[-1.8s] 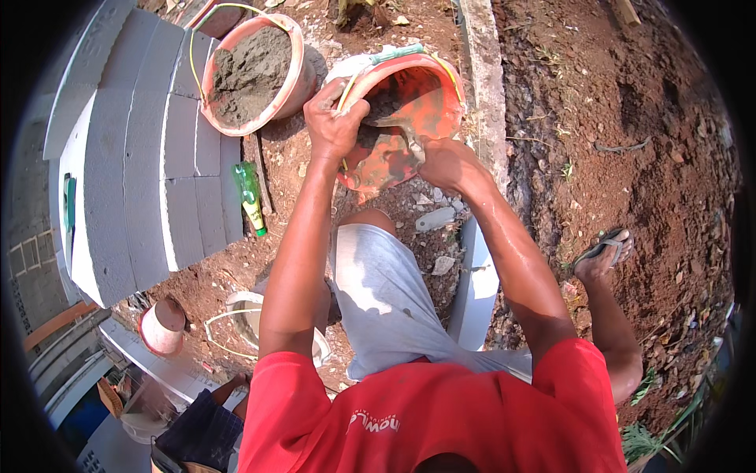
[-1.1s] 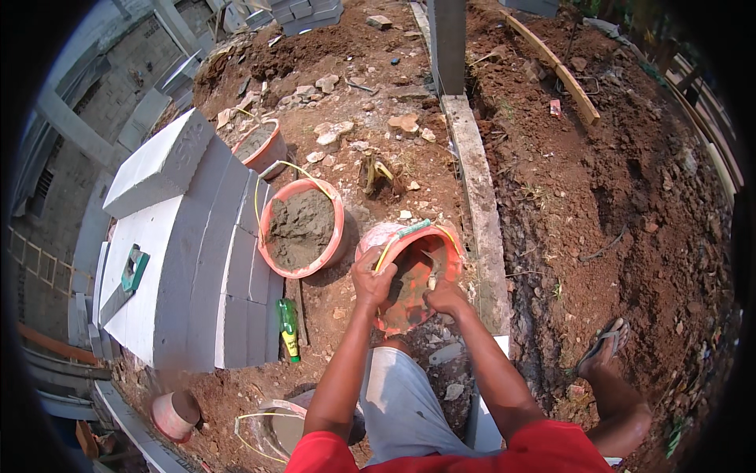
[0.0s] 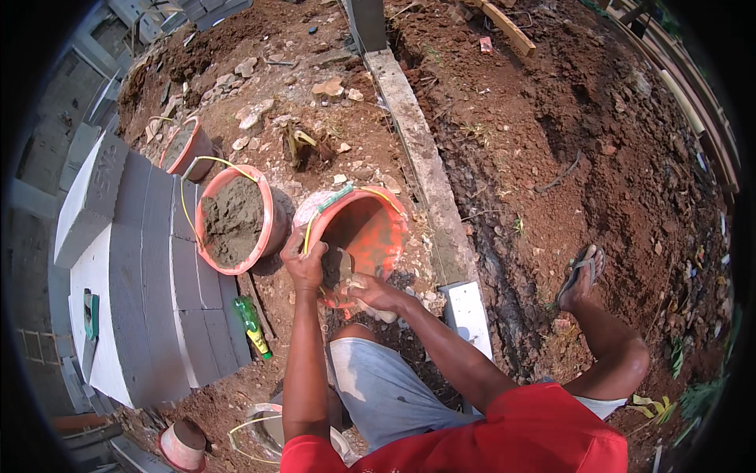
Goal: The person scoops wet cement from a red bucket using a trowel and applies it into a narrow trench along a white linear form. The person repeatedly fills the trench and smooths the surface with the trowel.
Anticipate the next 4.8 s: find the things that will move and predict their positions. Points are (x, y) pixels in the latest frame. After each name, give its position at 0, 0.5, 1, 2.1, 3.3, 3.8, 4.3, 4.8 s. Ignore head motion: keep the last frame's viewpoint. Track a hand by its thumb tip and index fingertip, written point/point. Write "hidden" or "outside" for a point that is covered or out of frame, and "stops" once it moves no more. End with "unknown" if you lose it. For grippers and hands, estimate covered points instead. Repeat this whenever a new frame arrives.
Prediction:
steel trowel with wooden handle: (345, 277) (398, 245) (446, 190) (353, 274) (487, 216) (463, 229) (530, 229) (639, 204)
nearly empty red bucket: (352, 246) (337, 244) (349, 239) (352, 246) (353, 240) (357, 238) (359, 239) (408, 261)
left hand: (320, 245)/(314, 226) (293, 238)/(292, 230) (304, 236)/(302, 223) (321, 239)/(315, 233) (315, 230)/(309, 226) (318, 231)/(311, 224) (325, 241)/(311, 231) (351, 275)/(335, 295)
right hand: (346, 294)/(345, 283) (421, 280)/(406, 275) (436, 217)/(454, 209) (359, 300)/(360, 294) (466, 253)/(478, 238) (457, 256)/(469, 251) (530, 255)/(530, 253) (648, 243)/(642, 245)

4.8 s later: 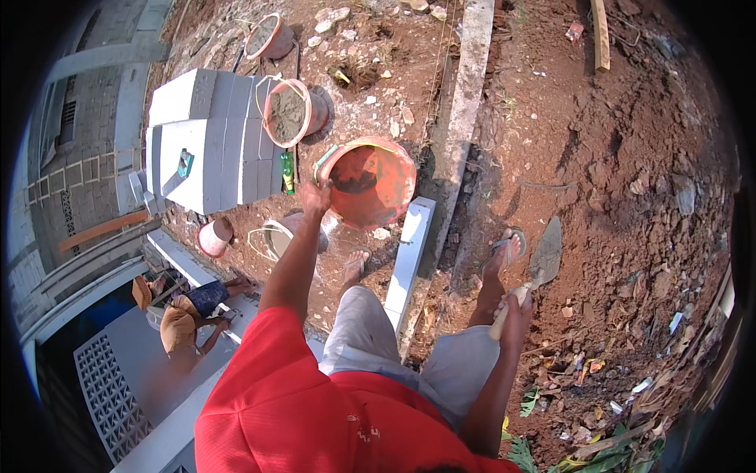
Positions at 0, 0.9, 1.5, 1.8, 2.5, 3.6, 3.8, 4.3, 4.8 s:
steel trowel with wooden handle: (537, 267) (518, 226) (429, 174) (508, 206) (470, 241) (450, 244) (460, 254) (493, 221) (516, 229)
nearly empty red bucket: (367, 182) (319, 70) hidden hidden hidden hidden hidden hidden hidden
red bucket full of cement: (292, 112) (292, 112) (292, 112) (292, 112) (292, 112) (283, 112) (302, 107) (331, 122) (333, 120)
left hand: (328, 180)/(318, 186) (253, 78)/(256, 85) (259, 80)/(260, 87) (307, 201)/(305, 202) (320, 110)/(320, 109) (283, 124)/(279, 127) (285, 111)/(281, 123) (294, 113)/(285, 117) (299, 115)/(293, 118)
right hand: (508, 294)/(508, 291) (489, 239)/(487, 244) (410, 214)/(415, 218) (474, 251)/(488, 246) (448, 288)/(461, 283) (419, 290)/(430, 288) (424, 295)/(433, 292) (458, 266)/(474, 265) (481, 271)/(490, 271)

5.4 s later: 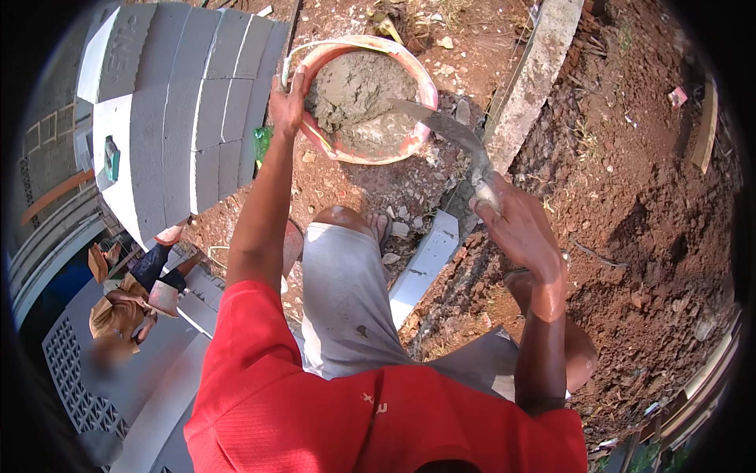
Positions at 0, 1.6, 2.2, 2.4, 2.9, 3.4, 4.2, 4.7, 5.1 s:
steel trowel with wooden handle: (461, 140) (356, 143) (364, 148) (358, 146) (505, 188) (484, 177) (479, 195) (482, 211) (494, 211)
red bucket full of cement: (366, 101) (371, 99) (378, 96) (367, 96) (352, 93) (333, 93) (329, 92) (331, 87) (341, 91)
left hand: (304, 70)/(292, 74) (316, 73)/(317, 67) (284, 69)/(296, 63) (288, 77)/(283, 68) (270, 69)/(294, 65) (260, 70)/(256, 64) (260, 71)/(256, 62) (264, 63)/(264, 58) (269, 67)/(270, 62)
right hand: (482, 202)/(491, 185) (346, 150)/(353, 164) (356, 161)/(358, 167) (357, 170)/(361, 171) (487, 220)/(484, 218) (467, 195)/(476, 199) (479, 205)/(481, 220) (482, 228)/(476, 222) (493, 228)/(495, 232)

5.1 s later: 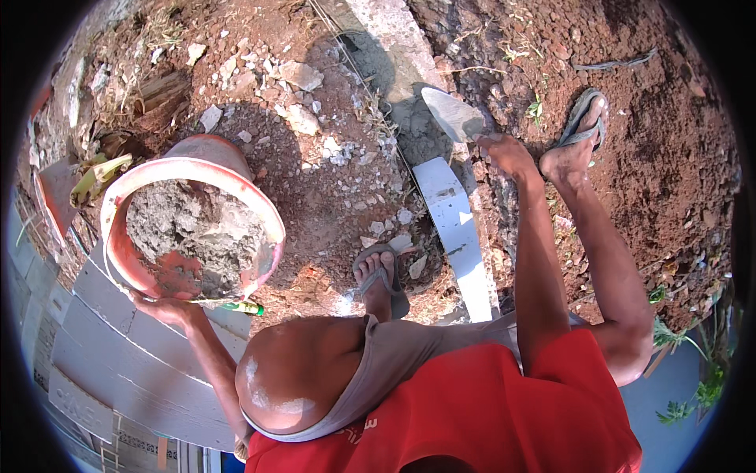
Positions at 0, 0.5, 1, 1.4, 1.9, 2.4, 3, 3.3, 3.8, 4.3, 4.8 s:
steel trowel with wooden handle: (461, 119) (178, 190) (186, 271) (227, 230) (226, 204) (132, 254) (234, 207) (195, 270) (244, 211) (262, 254) (239, 255)
red bucket full of cement: (193, 222) (197, 220) (193, 225) (201, 205) (203, 205) (197, 216) (200, 205) (201, 209) (197, 219) (193, 224) (195, 216)
left hand: (132, 296)/(134, 278) (138, 280)/(151, 254) (144, 271)/(167, 250) (150, 249)/(169, 232) (157, 245)/(150, 226) (150, 253)/(169, 237) (144, 248)/(159, 225) (149, 254)/(162, 232) (145, 263)/(155, 240) (142, 263)/(155, 236) (137, 268)/(144, 238)
right hand: (479, 141)/(485, 138) (223, 206)/(234, 150) (262, 328)/(239, 292) (256, 249)/(258, 231) (239, 226)/(255, 197) (203, 310)/(163, 250) (268, 231)/(248, 197) (235, 319)/(266, 280) (310, 280)/(319, 219) (264, 271)/(277, 258) (239, 272)/(259, 254)

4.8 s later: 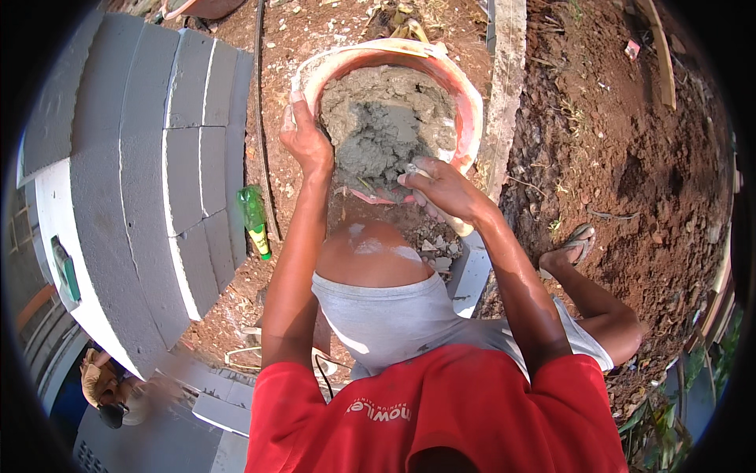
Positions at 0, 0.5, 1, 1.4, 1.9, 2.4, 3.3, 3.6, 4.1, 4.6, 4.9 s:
steel trowel with wooden handle: (408, 169) (493, 183) (510, 139) (504, 147) (480, 145) (504, 148) (552, 149) (487, 103) (473, 152) (461, 165) (430, 191)
red bucket full of cement: (392, 121) (366, 121) (339, 133) (341, 135) (332, 138) (329, 136) (378, 123) (428, 132) (431, 135) (431, 129) (429, 128)
left hand: (292, 95)/(307, 89) (272, 102)/(286, 111) (251, 105)/(263, 106) (252, 110)/(268, 111) (245, 118)/(258, 114) (244, 114)/(253, 111) (289, 96)/(295, 102) (358, 109)/(357, 108) (367, 118)/(367, 112) (373, 105)/(374, 101) (370, 114)/(373, 111)
right hand: (405, 177)/(411, 182) (499, 220)/(496, 222) (498, 157)/(512, 154) (496, 158)/(496, 164) (477, 158)/(475, 170) (504, 158)/(495, 167) (565, 197)/(561, 197) (510, 146)/(514, 132) (487, 211)/(483, 221) (479, 194)/(485, 188) (428, 196)/(437, 208)

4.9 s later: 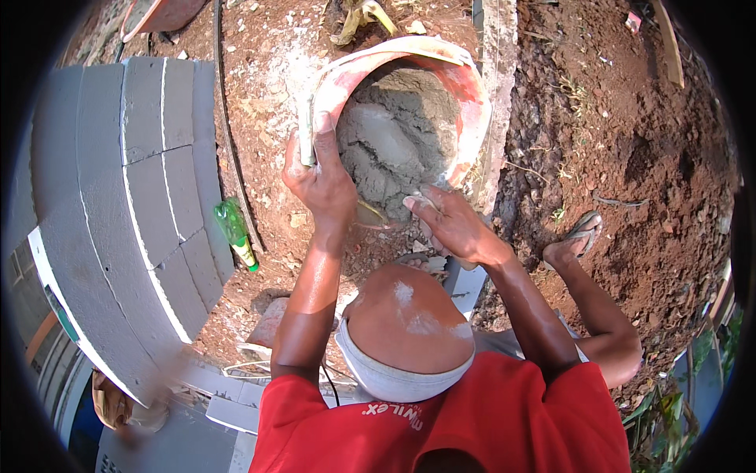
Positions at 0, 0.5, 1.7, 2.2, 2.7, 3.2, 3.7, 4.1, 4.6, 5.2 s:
steel trowel with wooden handle: (411, 195) (405, 166) (538, 124) (435, 180) (453, 177) (432, 176) (414, 165) (438, 165) (546, 56) (517, 145)
red bucket full of cement: (399, 128) (378, 113) (351, 126) (418, 141) (423, 142) (399, 133) (427, 131) (421, 119) (372, 114) (401, 105)
left hand: (325, 119)/(332, 113) (268, 95)/(277, 90) (240, 109)/(259, 114) (349, 130)/(350, 130) (366, 118)/(367, 112) (316, 131)/(320, 120) (351, 136)/(362, 131) (321, 105)/(335, 120) (263, 92)/(277, 103) (307, 72)/(318, 79)
right hand: (408, 202)/(421, 213) (409, 187)/(418, 199) (549, 187)/(541, 176) (432, 213)/(444, 194) (478, 214)/(487, 217) (441, 196)/(452, 200) (416, 174)/(423, 184) (455, 192)/(453, 209) (532, 86)/(537, 88) (537, 210)/(532, 197)

